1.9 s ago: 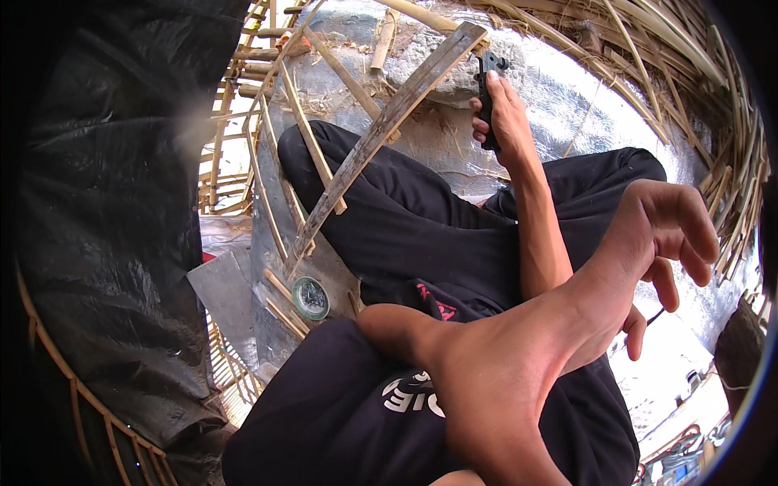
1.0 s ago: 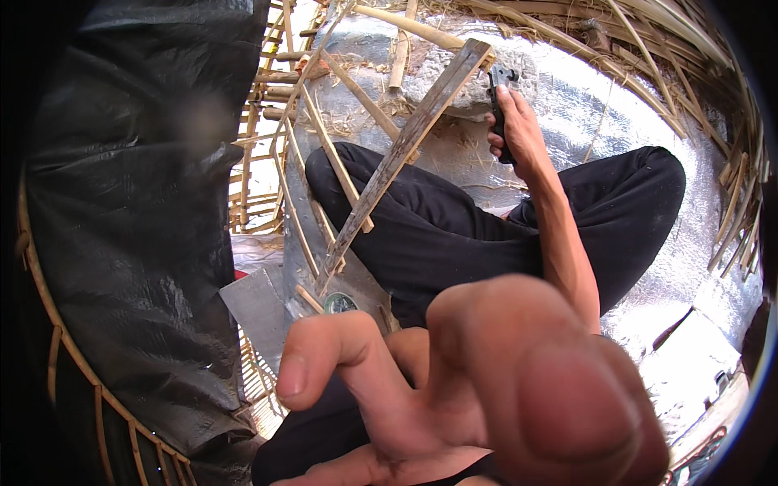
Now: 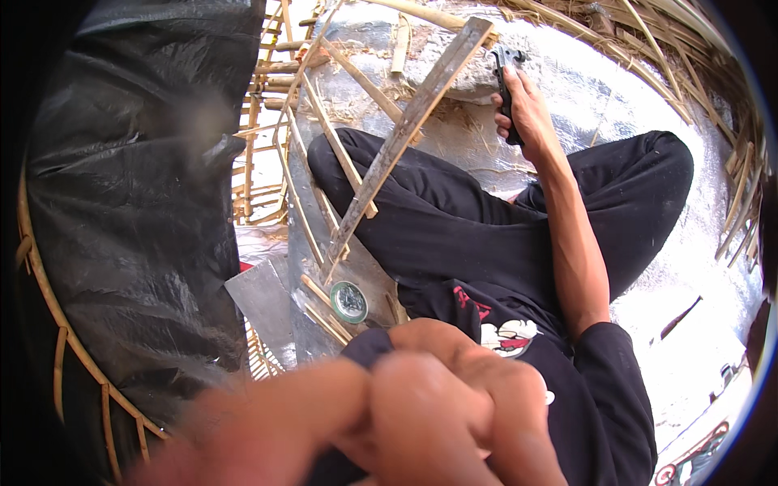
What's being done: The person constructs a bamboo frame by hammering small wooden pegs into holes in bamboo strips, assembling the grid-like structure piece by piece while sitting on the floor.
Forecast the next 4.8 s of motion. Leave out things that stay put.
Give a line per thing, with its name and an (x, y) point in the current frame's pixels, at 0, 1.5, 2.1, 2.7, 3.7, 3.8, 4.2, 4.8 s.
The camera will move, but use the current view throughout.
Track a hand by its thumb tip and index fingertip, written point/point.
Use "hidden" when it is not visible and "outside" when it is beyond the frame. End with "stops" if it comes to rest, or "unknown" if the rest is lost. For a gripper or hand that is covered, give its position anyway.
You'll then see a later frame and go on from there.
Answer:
small black claw hammer: (507, 89) (569, 85) (524, 81) (524, 88) (432, 98) (439, 71) (442, 81) (463, 95)
ladder-like bamboo frame: (337, 148) (337, 148) (332, 145) (320, 134) (290, 114) (301, 110) (307, 121) (318, 111)
left hand: outside/(309, 260) (451, 171)/(384, 129) (478, 78)/(471, 90) (490, 99)/(479, 105) (309, 82)/(324, 109) (330, 86)/(335, 108) (336, 91)/(353, 118) (391, 78)/(383, 104)
right hand: (504, 73)/(498, 80) (579, 70)/(561, 70) (505, 75)/(512, 78) (509, 93)/(518, 73) (421, 126)/(424, 72) (446, 89)/(419, 70) (476, 50)/(410, 98) (473, 81)/(461, 138)

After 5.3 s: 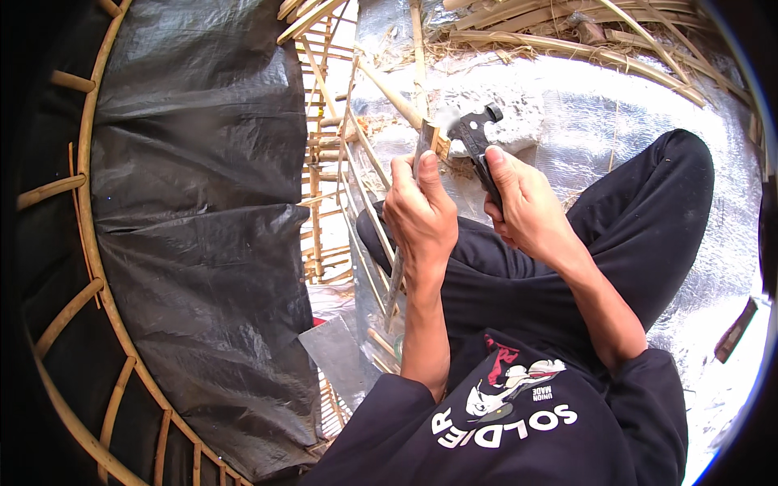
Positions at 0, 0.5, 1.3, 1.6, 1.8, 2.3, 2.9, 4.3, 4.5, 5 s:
small black claw hammer: (484, 158) (485, 155) (511, 179) (513, 187) (514, 189) (510, 196) (491, 203) (543, 142) (554, 137) (563, 133)
ladder-like bamboo frame: (379, 182) (379, 186) (377, 213) (374, 212) (377, 211) (380, 209) (373, 213) (372, 212) (377, 208) (370, 195)
left hand: (426, 152)/(424, 169) (428, 151)/(425, 169) (465, 160)/(450, 173) (461, 163)/(449, 168) (459, 159)/(447, 165) (450, 149)/(456, 169) (443, 149)/(449, 166) (471, 101)/(474, 128) (469, 88)/(472, 110) (505, 119)/(477, 94)
right hand: (490, 149)/(487, 193) (479, 178)/(509, 178) (513, 152)/(516, 201) (512, 152)/(505, 199) (510, 153)/(499, 200) (520, 159)/(492, 196) (511, 165)/(476, 196) (536, 146)/(547, 168) (551, 137)/(557, 162) (560, 139)/(563, 158)

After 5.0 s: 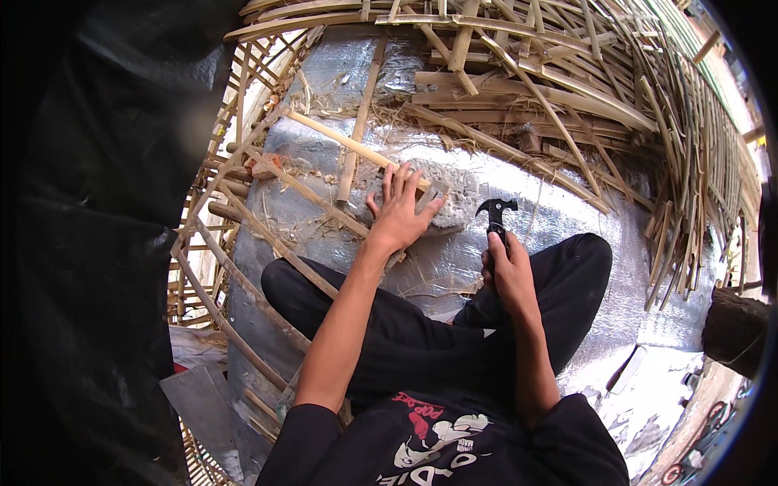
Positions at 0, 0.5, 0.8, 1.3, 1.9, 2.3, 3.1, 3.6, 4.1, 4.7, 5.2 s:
small black claw hammer: (496, 227) (464, 193) (455, 194) (451, 184) (470, 175) (464, 191) (447, 189) (445, 184) (465, 185) (462, 182) (447, 193)
ladder-like bamboo frame: (280, 247) (286, 249) (289, 253) (296, 259) (295, 254) (292, 252) (289, 251) (294, 249) (294, 246) (290, 247) (286, 247)
left hand: (439, 202)/(415, 170) (449, 211)/(419, 166) (447, 217)/(417, 169) (451, 212)/(415, 166) (443, 209)/(415, 165) (448, 207)/(424, 166) (420, 193)/(418, 169) (419, 190)/(418, 165) (436, 191)/(417, 162) (437, 195)/(416, 163) (437, 210)/(424, 172)
right hand: (493, 232)/(490, 247) (459, 199)/(469, 182) (450, 205)/(466, 184) (450, 197)/(465, 191) (468, 188)/(473, 181) (458, 201)/(467, 186) (454, 204)/(457, 181) (456, 197)/(455, 179) (459, 187)/(462, 174) (460, 194)/(470, 175) (457, 218)/(459, 176)

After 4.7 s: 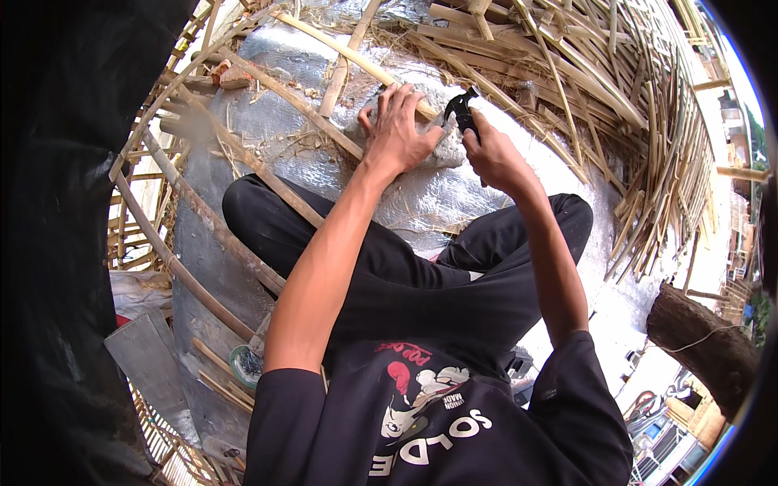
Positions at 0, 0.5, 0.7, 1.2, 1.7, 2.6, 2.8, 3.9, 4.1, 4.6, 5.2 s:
small black claw hammer: (467, 122) (451, 129) (451, 122) (448, 114) (444, 106) (474, 116) (466, 103) (520, 93) (479, 139) (482, 126) (487, 124)
ladder-like bamboo frame: (258, 168) (252, 169) (259, 170) (256, 166) (258, 166) (261, 171) (263, 173) (259, 162) (269, 183) (273, 178) (268, 174)
left hand: (437, 130)/(417, 94) (431, 145)/(421, 105) (429, 142)/(420, 102) (434, 139)/(411, 102) (434, 138)/(413, 101) (433, 140)/(411, 102) (433, 140)/(414, 102) (435, 134)/(416, 102) (430, 138)/(412, 109) (440, 131)/(418, 124) (427, 139)/(409, 140)
right hand: (466, 133)/(473, 117) (458, 156)/(465, 115) (462, 148)/(462, 108) (465, 127)/(459, 113) (472, 112)/(468, 113) (473, 128)/(471, 107) (468, 115)/(466, 93) (512, 94)/(505, 110) (477, 144)/(476, 160) (477, 135)/(480, 150) (489, 130)/(480, 149)

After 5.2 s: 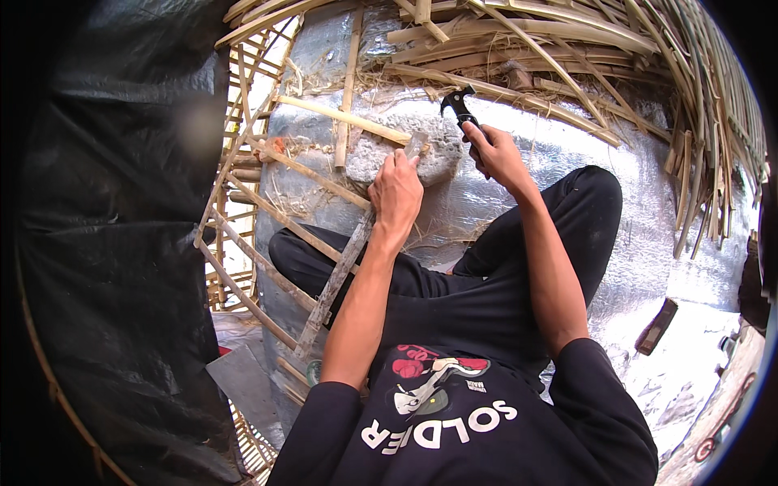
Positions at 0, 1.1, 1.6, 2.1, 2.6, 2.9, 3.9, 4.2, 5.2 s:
small black claw hammer: (467, 122) (489, 149) (488, 132) (480, 126) (479, 127) (476, 124) (474, 121) (451, 133) (505, 110)
ladder-like bamboo frame: (289, 224) (283, 218) (283, 220) (282, 220) (282, 218) (287, 221) (301, 220) (284, 220) (316, 101)
left hand: (414, 158)/(403, 163) (390, 146)/(392, 150) (365, 142)/(384, 148) (405, 156)/(397, 150) (407, 161)/(406, 151) (360, 141)/(376, 146) (294, 204)/(283, 213) (278, 195)/(267, 200) (320, 78)/(306, 87)
right hand: (466, 127)/(473, 148) (485, 153)/(505, 167) (484, 142)/(502, 147) (475, 135)/(495, 150) (475, 134)/(493, 151) (475, 135)/(495, 149) (467, 128)/(475, 149) (437, 147)/(446, 157) (469, 138)/(484, 134)

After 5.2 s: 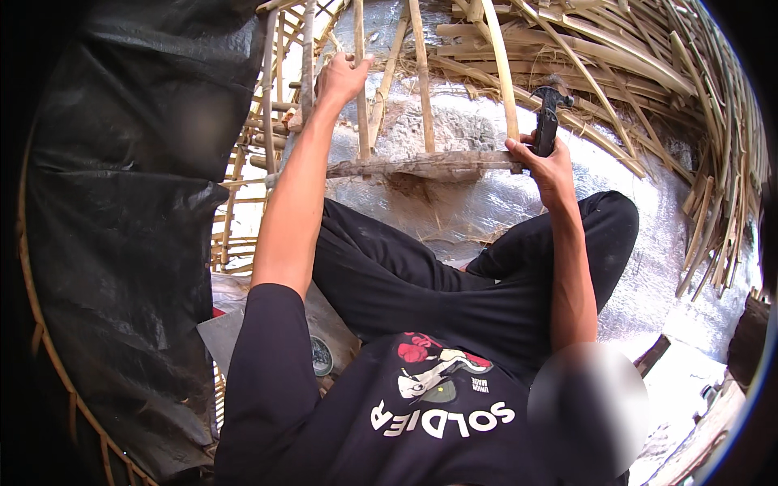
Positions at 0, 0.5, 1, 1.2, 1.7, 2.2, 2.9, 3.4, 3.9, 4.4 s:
small black claw hammer: (546, 124) (547, 135) (542, 137) (543, 139) (547, 130) (535, 124) (511, 129) (495, 119) (541, 137) (546, 129)
ladder-like bamboo frame: (362, 79) (383, 89) (382, 85) (381, 87) (377, 88) (376, 101) (399, 110) (399, 103) (375, 103) (373, 103)
left hand: (368, 58)/(352, 64) (401, 168)/(404, 175) (432, 167)/(441, 176) (431, 164)/(442, 177) (427, 163)/(437, 173) (414, 158)/(427, 167) (365, 144)/(389, 149) (365, 141)/(391, 147) (410, 160)/(395, 148) (410, 149)/(406, 134)
right hand: (508, 144)/(522, 143) (511, 146)/(522, 155) (514, 143)/(520, 157) (512, 142)/(520, 155) (509, 138)/(519, 147) (498, 127)/(507, 136) (469, 122)/(470, 122) (460, 115)/(458, 115) (517, 141)/(517, 142) (528, 117)/(520, 121)

